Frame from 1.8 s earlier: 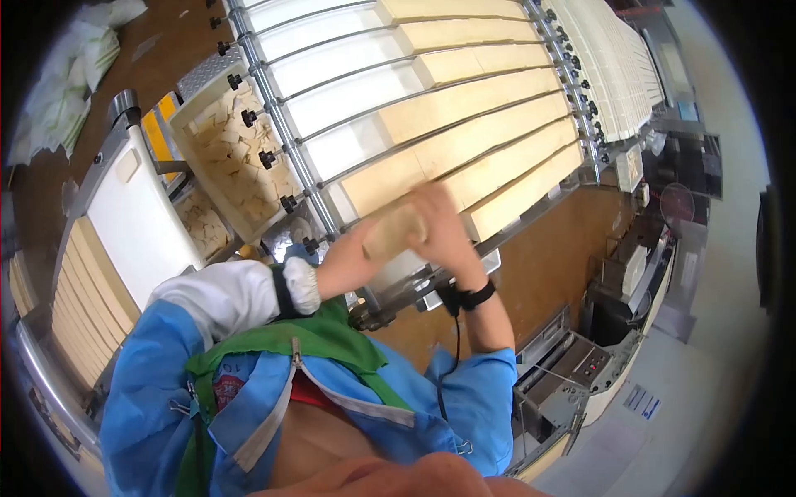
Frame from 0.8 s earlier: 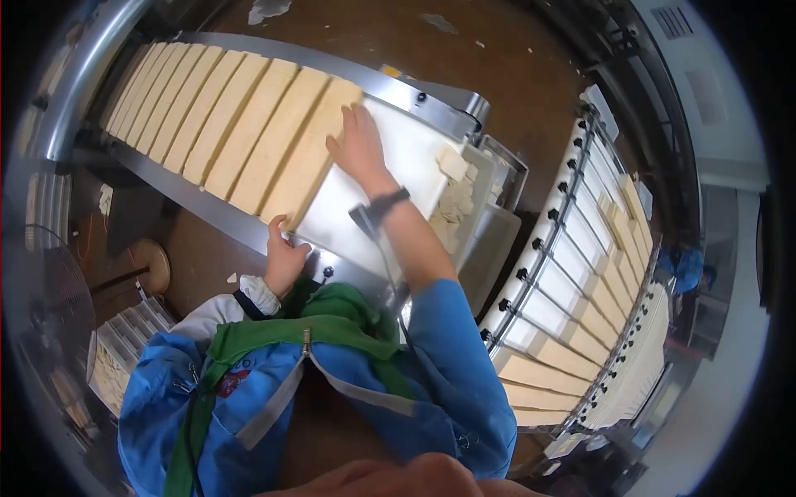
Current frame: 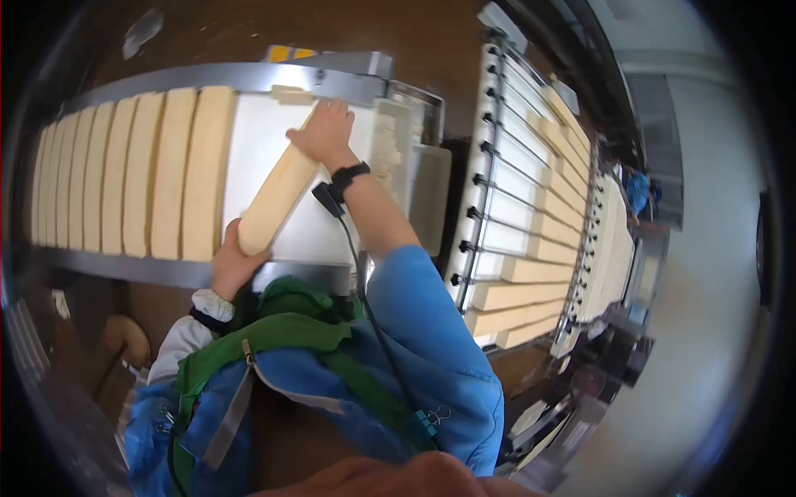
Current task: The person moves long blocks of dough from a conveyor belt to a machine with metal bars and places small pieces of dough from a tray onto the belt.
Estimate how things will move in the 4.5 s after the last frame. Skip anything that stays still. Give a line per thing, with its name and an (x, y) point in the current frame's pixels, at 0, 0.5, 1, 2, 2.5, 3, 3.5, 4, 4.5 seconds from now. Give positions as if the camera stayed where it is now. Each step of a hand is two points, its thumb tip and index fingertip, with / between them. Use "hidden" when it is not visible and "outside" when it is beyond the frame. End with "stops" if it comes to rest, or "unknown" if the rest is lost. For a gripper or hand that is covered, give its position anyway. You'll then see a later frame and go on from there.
long dough block: (281, 189) (434, 159) (522, 156) (535, 166) stops
long dough block: (208, 171) (208, 171) (208, 171) (232, 182) (252, 181) (333, 185) (524, 124) (522, 136) (548, 150)
left hand: (267, 252)/(241, 218) (398, 181)/(393, 145) (519, 141)/(511, 117) (270, 260)/(227, 249) (260, 248)/(224, 231) (303, 223)/(283, 196) (508, 122)/(518, 98) (516, 120)/(517, 112) (513, 120)/(515, 117)
right hand: (291, 135)/(322, 108) (466, 166)/(482, 142) (534, 151)/(551, 154) (239, 135)/(243, 98) (245, 119)/(266, 95) (376, 178)/(377, 141) (539, 147)/(550, 131) (552, 144)/(552, 155) (544, 156)/(553, 155)

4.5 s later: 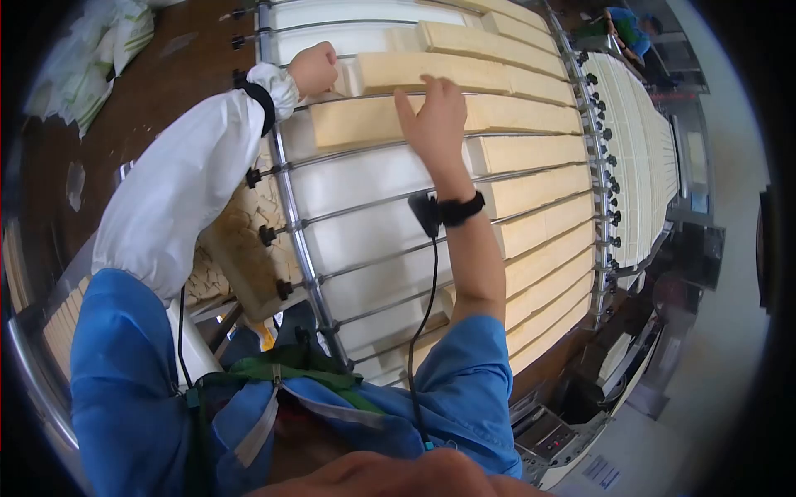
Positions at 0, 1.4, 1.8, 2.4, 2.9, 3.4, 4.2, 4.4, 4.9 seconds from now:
long dough block: (429, 71) (451, 78) stops
long dough block: hidden (141, 344) (151, 322) (338, 185) (361, 174) (421, 176) stops
long dough block: (112, 329) (112, 329) (112, 329) (112, 329) (112, 329) (112, 329) (133, 343) (138, 342) (154, 327)
small dough slice: hidden hidden hidden hidden (255, 197) (295, 197) hidden hidden hidden
small dough slice: hidden hidden hidden hidden (470, 152) (368, 208) hidden hidden hidden
left hand: (329, 71)/(329, 64) (163, 387)/(144, 368) (167, 374)/(139, 359) (265, 241)/(238, 184) (260, 197)/(248, 174) (292, 204)/(281, 175) (165, 393)/(152, 376) (173, 384)/(154, 370) (171, 366)/(142, 353)
right hand: (401, 95)/(425, 79) (111, 295)/(106, 269) (151, 296)/(126, 277) (403, 181)/(430, 133) (479, 151)/(485, 143) (387, 223)/(406, 195) (103, 311)/(93, 287) (102, 305)/(98, 282) (160, 290)/(143, 274)

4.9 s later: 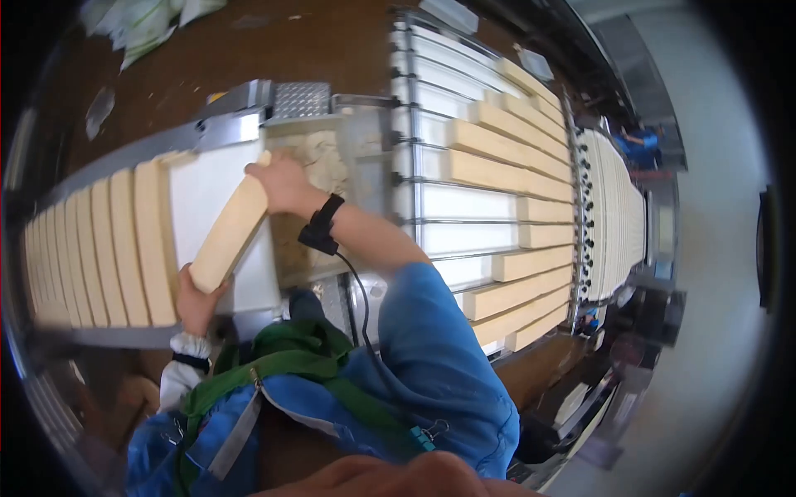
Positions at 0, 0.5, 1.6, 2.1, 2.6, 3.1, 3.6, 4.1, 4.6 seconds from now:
long dough block: (231, 230) (470, 56) (485, 76) (486, 77) (516, 88) (520, 96) stops
long dough block: (155, 242) (155, 242) (155, 242) (155, 242) (155, 242) (155, 242) (205, 239) (220, 240) (258, 227)
small dough slice: hidden hidden (444, 53) (446, 54) (476, 70) hidden hidden hidden hidden
small dough slice: hidden hidden hidden hidden (572, 127) (434, 90) hidden hidden hidden
left hand: (223, 282)/(190, 259) (433, 56)/(434, 27) (441, 56)/(436, 52) (445, 56)/(441, 55) (473, 66)/(472, 63) (351, 165)/(339, 131) (238, 310)/(196, 304) (235, 308)/(206, 291) (242, 280)/(215, 256)
right hand: (265, 193)/(254, 172) (489, 75)/(508, 54) (526, 79)/(530, 88) (528, 81)/(530, 91) (570, 122)/(570, 126) (458, 79)/(462, 67) (188, 198)/(188, 160) (190, 176)/(203, 153) (302, 190)/(288, 171)

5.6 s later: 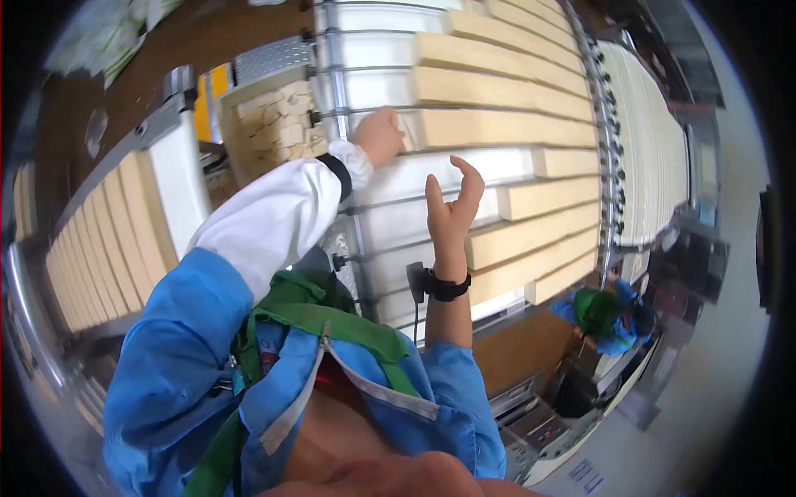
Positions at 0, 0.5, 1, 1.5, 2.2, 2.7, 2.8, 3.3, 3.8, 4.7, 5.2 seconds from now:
long dough block: (479, 128) (498, 164) stops
long dough block: (146, 217) (159, 222) (180, 225) (212, 208) (463, 171) (509, 170) stops
long dough block: (124, 234) (124, 234) (124, 234) (124, 234) (124, 234) (124, 234) (124, 234) (153, 237) (165, 233) (398, 224) (446, 217)
small dough slice: hidden hidden hidden hidden hidden (409, 181) (376, 176) hidden hidden hidden hidden
left hand: (405, 132)/(390, 130) (191, 285)/(170, 271) (189, 289)/(166, 273) (199, 267)/(172, 247) (417, 195)/(412, 162) (414, 178)/(397, 176) (378, 182)/(361, 182) (193, 296)/(169, 285) (195, 286)/(179, 270) (328, 266)/(326, 208) (401, 231)/(391, 195)
right hand: (429, 181)/(453, 162) (133, 200)/(125, 174) (132, 188)/(133, 158) (232, 179)/(205, 154) (496, 174)/(531, 156) (449, 221)/(470, 205) (405, 209)/(419, 189) (131, 197)/(124, 166) (140, 185)/(144, 154) (459, 224)/(468, 187) (461, 222)/(481, 196)

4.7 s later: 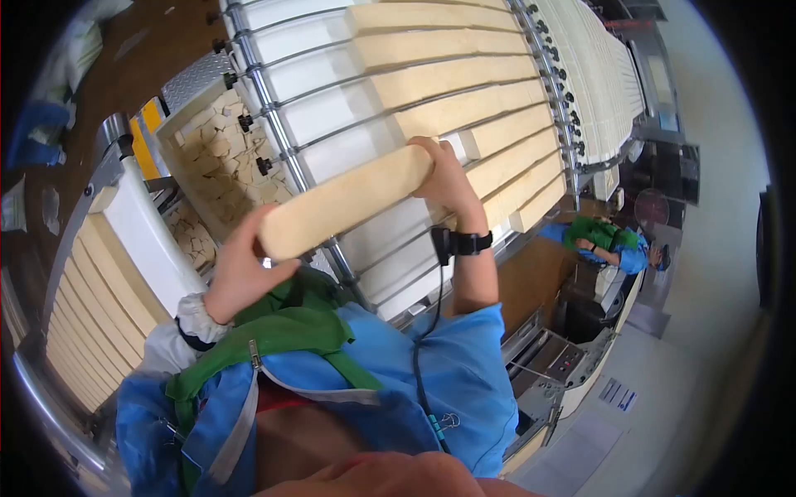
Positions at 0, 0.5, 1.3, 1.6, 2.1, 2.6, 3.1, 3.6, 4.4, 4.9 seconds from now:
long dough block: (348, 200) (396, 180) (439, 160) (427, 170) stops
long dough block: (121, 273) (121, 273) (121, 273) (121, 273) (136, 266) (122, 288) (141, 285) (164, 257) (429, 277) (464, 255)
left hand: (293, 261)/(274, 206) (356, 206)/(337, 174) (362, 203)/(357, 203) (223, 279)/(208, 263) (177, 323)/(168, 329) (160, 337)/(143, 336) (166, 331)/(152, 324) (171, 312)/(146, 299) (404, 331)/(401, 291) (435, 283)/(434, 265)
right hand: (411, 183)/(409, 144) (413, 180)/(424, 149) (278, 226)/(259, 208) (147, 252)/(129, 228) (106, 242)/(106, 200) (88, 265)/(72, 239) (94, 260)/(89, 228) (172, 222)/(151, 204) (484, 264)/(492, 234) (470, 291)/(481, 272)

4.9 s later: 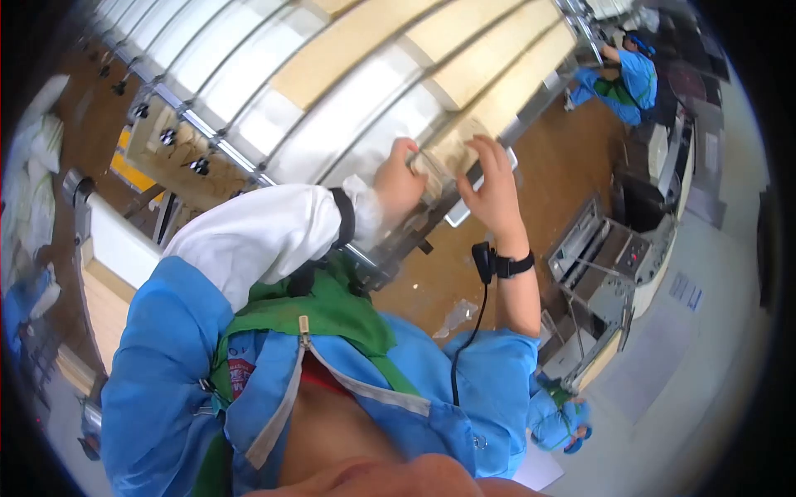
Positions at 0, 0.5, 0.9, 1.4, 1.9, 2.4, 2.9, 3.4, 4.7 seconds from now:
long dough block: (470, 137) (515, 68) (515, 68) (515, 68) (515, 68) (515, 68) (515, 68) (515, 68) hidden
long dough block: (106, 298) (106, 298) (122, 315) (126, 311) (125, 277) (83, 58) outside outside hidden
long dough block: (133, 315) (133, 315) (133, 315) (133, 315) (133, 315) (133, 315) hidden hidden (150, 257)
small dough slice: (425, 171) (150, 214) hidden hidden hidden hidden hidden hidden hidden
left hand: (423, 176)/(414, 153) (178, 262)/(145, 247) (179, 325)/(161, 331) (176, 321)/(159, 319) (169, 301)/(153, 303) (85, 119)/(58, 119) unknown
right hand: (467, 174)/(471, 144) (170, 196)/(145, 188) (101, 288)/(85, 276) (100, 282)/(87, 265) (139, 224)/(109, 226) (141, 4)/outside outside unknown

